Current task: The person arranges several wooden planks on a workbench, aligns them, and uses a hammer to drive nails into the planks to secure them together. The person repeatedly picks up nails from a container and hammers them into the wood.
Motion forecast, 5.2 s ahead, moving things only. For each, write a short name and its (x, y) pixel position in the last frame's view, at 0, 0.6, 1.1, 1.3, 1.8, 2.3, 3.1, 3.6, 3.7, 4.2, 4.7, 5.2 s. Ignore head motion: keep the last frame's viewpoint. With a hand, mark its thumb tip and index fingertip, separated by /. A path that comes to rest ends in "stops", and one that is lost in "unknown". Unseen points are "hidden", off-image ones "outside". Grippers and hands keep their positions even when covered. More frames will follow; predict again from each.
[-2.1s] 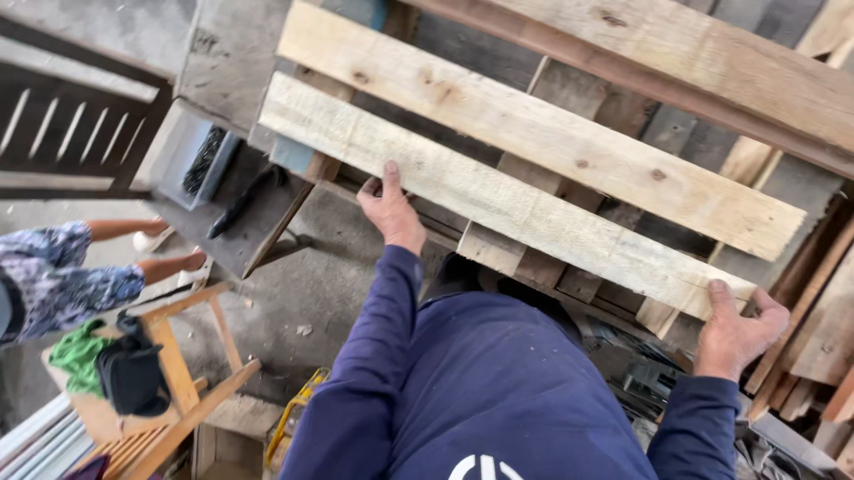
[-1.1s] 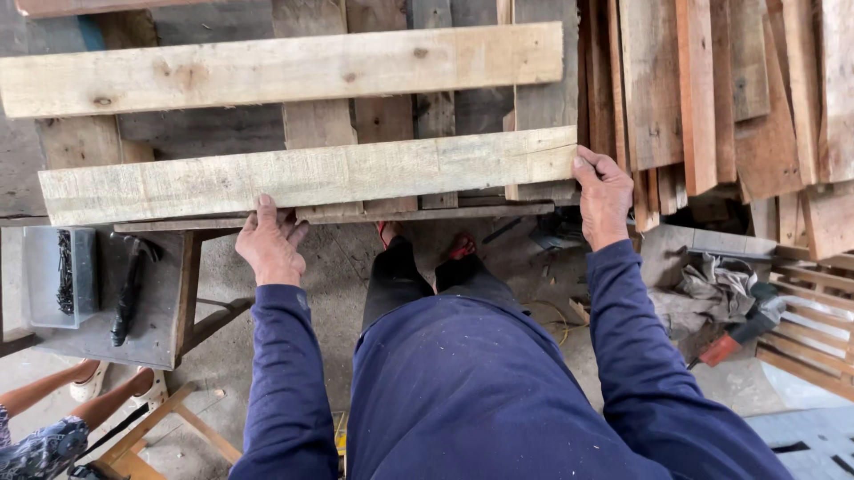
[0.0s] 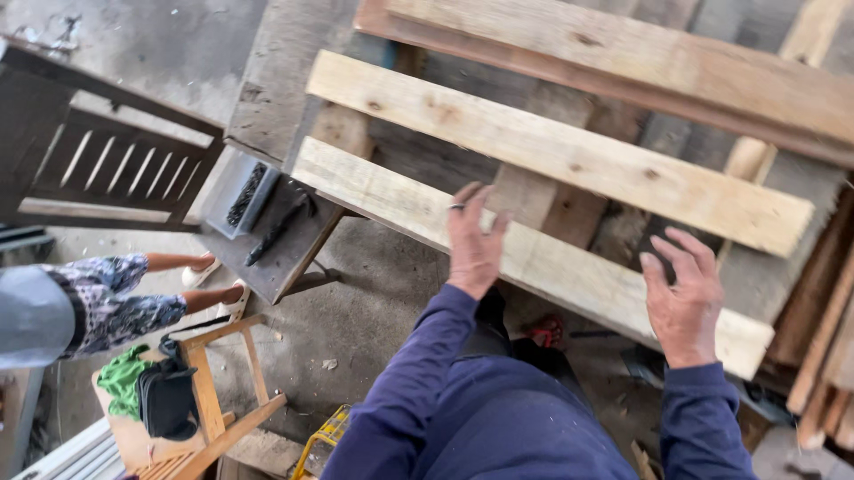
pale knotty plank: (554, 149) (577, 19) outside outside outside outside outside outside outside outside stops
long tan plank: (640, 56) (640, 56) (641, 23) (640, 39) (598, 67) (563, 93) outside outside stops
reddish-brown plank: (607, 85) (607, 85) (607, 85) (607, 85) (607, 85) (575, 77) outside outside stops
weathered gray beam: (787, 193) (787, 193) (787, 193) (787, 193) (787, 193) (787, 193) (787, 193) (771, 101) (776, 103) (773, 103) (767, 127) (799, 127)
left hand: (494, 197)/(489, 184) (525, 66)/(525, 56) (582, 18)/outside (581, 18)/outside (569, 12)/outside (552, 92)/(576, 5) outside outside outside outside (843, 30)/(793, 28) outside
right hand: (647, 261)/(661, 243) (639, 124)/(656, 70) (636, 23)/outside (629, 16)/outside (634, 51)/(639, 45) (748, 61)/(722, 69) outside (806, 73)/(846, 50) (817, 75)/outside (830, 77)/outside outside outside

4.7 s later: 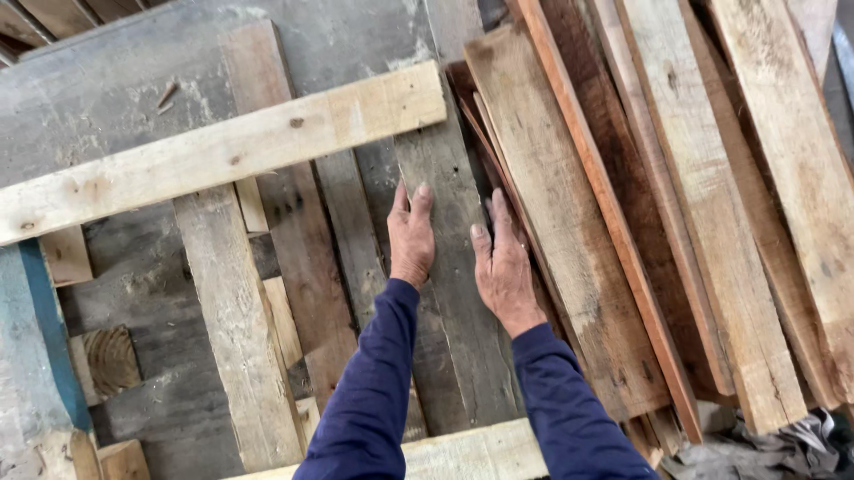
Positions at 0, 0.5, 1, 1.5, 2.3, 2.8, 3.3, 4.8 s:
pale rough-sawn plank: (447, 456) (447, 456) (338, 460) (341, 474) (320, 477) (319, 451) (302, 446) outside
weathered gray beam: (456, 253) (478, 242) (478, 242) (478, 242) (493, 256) (516, 285) (522, 312) hidden
left hand: (423, 187)/(406, 176) (479, 240)/(449, 205) (513, 437)/(497, 374) (520, 434)/(503, 377) (521, 429)/(507, 372) (512, 446)/(513, 382) (520, 426)/(514, 377) (149, 471)/(149, 468)
right hand: (474, 227)/(500, 189) (563, 319)/(559, 302) (574, 407)/(578, 390) (576, 401)/(573, 387) (548, 328)/(543, 305) (547, 319)/(538, 293) (554, 394)/(573, 358) (166, 473)/(145, 456)

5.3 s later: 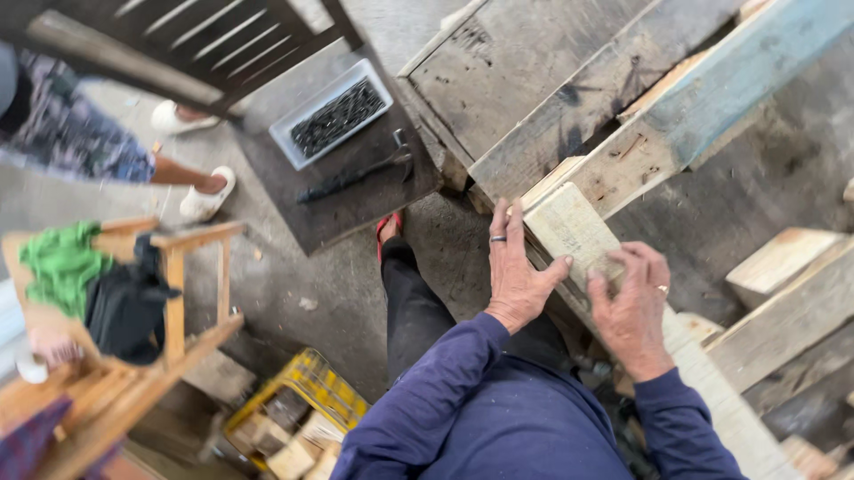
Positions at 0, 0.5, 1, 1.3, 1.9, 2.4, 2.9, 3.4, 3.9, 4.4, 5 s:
pale rough-sawn plank: (687, 360) (677, 338) (685, 347) (697, 331) (539, 171) stops
left hand: (563, 256)/(514, 205) (540, 245)/(529, 213) (538, 243)/(532, 215) (535, 240)/(526, 214) (431, 200)/(431, 186) (357, 172)/(350, 165) (361, 172)/(355, 166) (359, 172)/(353, 167) (350, 151)/(352, 151) (341, 162)/(356, 160) (325, 157)/(343, 157)
right hand: (594, 275)/(614, 251) (599, 239)/(608, 231) (596, 239)/(602, 233) (593, 231)/(599, 226) (419, 188)/(414, 177) (378, 174)/(367, 140) (377, 167)/(378, 155) (382, 177)/(368, 152) (383, 167)/(374, 149) (359, 166)/(345, 143) (382, 157)/(379, 151)

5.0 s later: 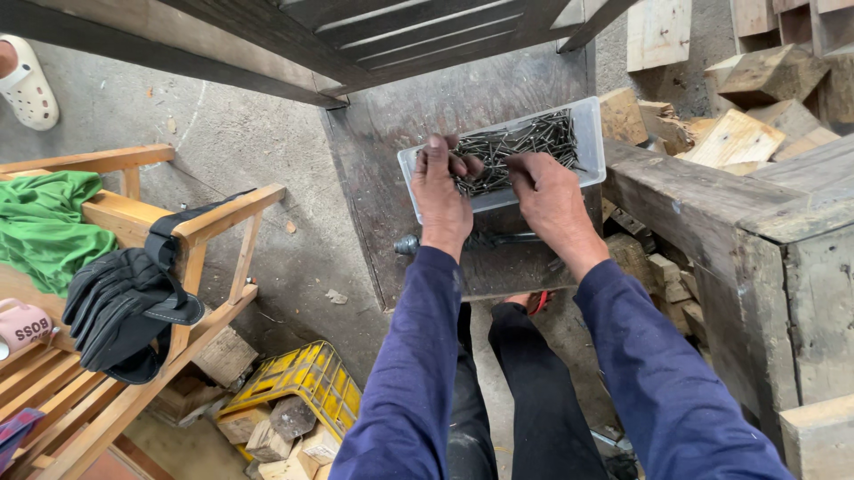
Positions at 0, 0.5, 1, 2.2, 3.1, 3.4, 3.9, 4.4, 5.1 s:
claw hammer with black handle: (491, 239) (491, 239) (491, 239) (491, 239) (523, 340) (495, 447) outside outside outside
handful of nails: (460, 167) (460, 169) (460, 181) (464, 180) (495, 269) (491, 392) outside outside outside
left hand: (436, 139)/(457, 145) (423, 143)/(445, 142) (440, 151)/(460, 143) (441, 147)/(467, 149) (490, 233)/(496, 230) (509, 362)/(503, 358) outside outside outside
right hand: (513, 172)/(511, 159) (489, 174)/(492, 156) (490, 160)/(490, 151) (488, 232)/(495, 212) (494, 325)/(495, 312) (459, 424)/(461, 402) outside outside outside

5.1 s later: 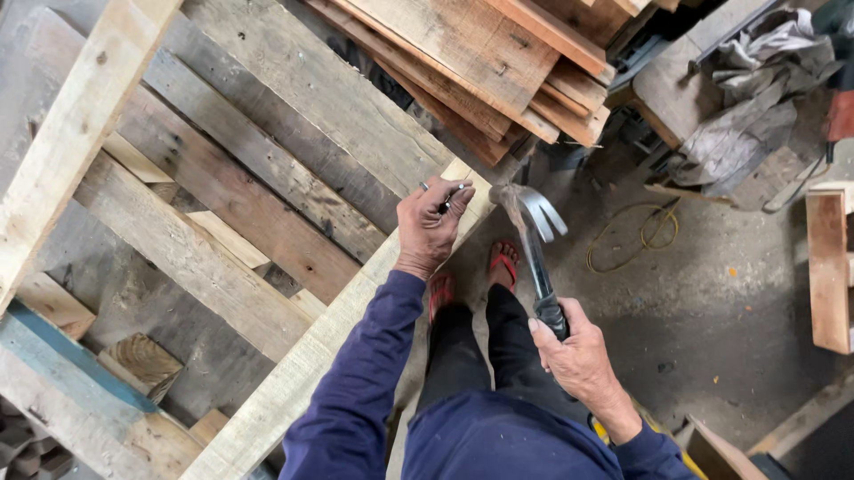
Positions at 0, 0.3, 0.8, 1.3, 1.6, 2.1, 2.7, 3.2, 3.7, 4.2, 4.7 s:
claw hammer with black handle: (539, 273) (554, 266) (475, 197) (494, 219) (543, 253) (517, 246) (516, 259) (509, 246) (510, 241) (501, 237) (503, 228)
handful of nails: (447, 201) (442, 188) (431, 211) (425, 202) (452, 179) (462, 183) (445, 181) (428, 162) (417, 159) (415, 159) (406, 167)
left hand: (472, 184)/(468, 177) (461, 180)/(458, 175) (450, 191)/(447, 194) (448, 182)/(448, 179) (476, 167)/(475, 159) (478, 177)/(484, 162) (460, 171)/(460, 160) (437, 153)/(438, 144) (435, 149)/(432, 157) (434, 146)/(429, 158) (416, 148)/(421, 150)
right hand: (532, 319)/(538, 310) (532, 326)/(538, 325) (492, 250)/(508, 230) (499, 276)/(512, 258) (525, 306)/(532, 300) (511, 302)/(523, 294) (508, 300)/(518, 302) (497, 290)/(504, 300) (500, 280)/(504, 293) (491, 274)/(499, 289) (501, 263)/(509, 281)

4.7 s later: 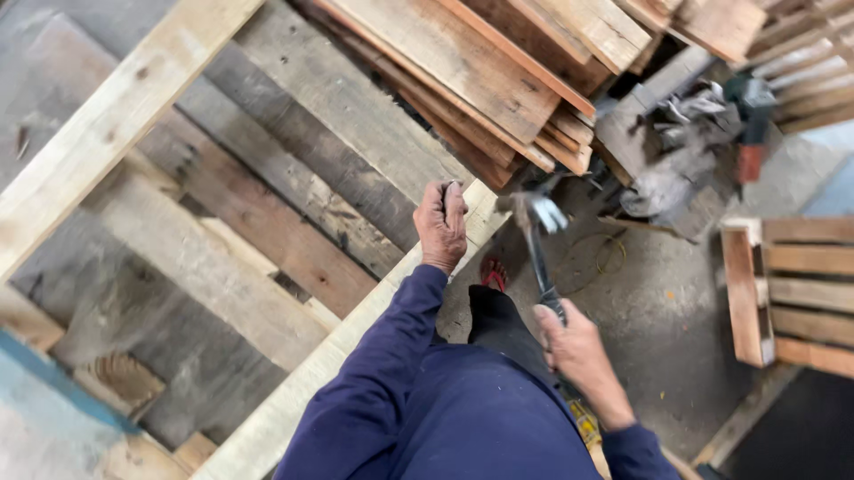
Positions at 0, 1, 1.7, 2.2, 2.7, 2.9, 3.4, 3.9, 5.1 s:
pale rough-sawn plank: (334, 349) (334, 349) (334, 349) (334, 349) (334, 349) (334, 349) (334, 349) (334, 349) (323, 363)
claw hammer with black handle: (539, 267) (575, 274) (444, 335) (464, 249) (478, 245) (441, 218) (417, 355) (368, 456) (283, 452)
handful of nails: (444, 200) (445, 241) (342, 392) hidden hidden hidden (358, 390) hidden hidden
left hand: (456, 183)/(459, 184) (463, 228)/(454, 227) (326, 383)/(328, 381) (374, 367)/(378, 368) (361, 362)/(356, 348) (361, 360)/(360, 349) (347, 385)/(346, 375) outside/(229, 477) outside/(237, 475)
right hand: (537, 301)/(542, 317) (580, 318)/(593, 326) (466, 377)/(479, 371) (465, 287)/(486, 293) (487, 284)/(513, 276) (480, 252)/(510, 233) (437, 407)/(439, 401) outside (289, 462)/(295, 466)

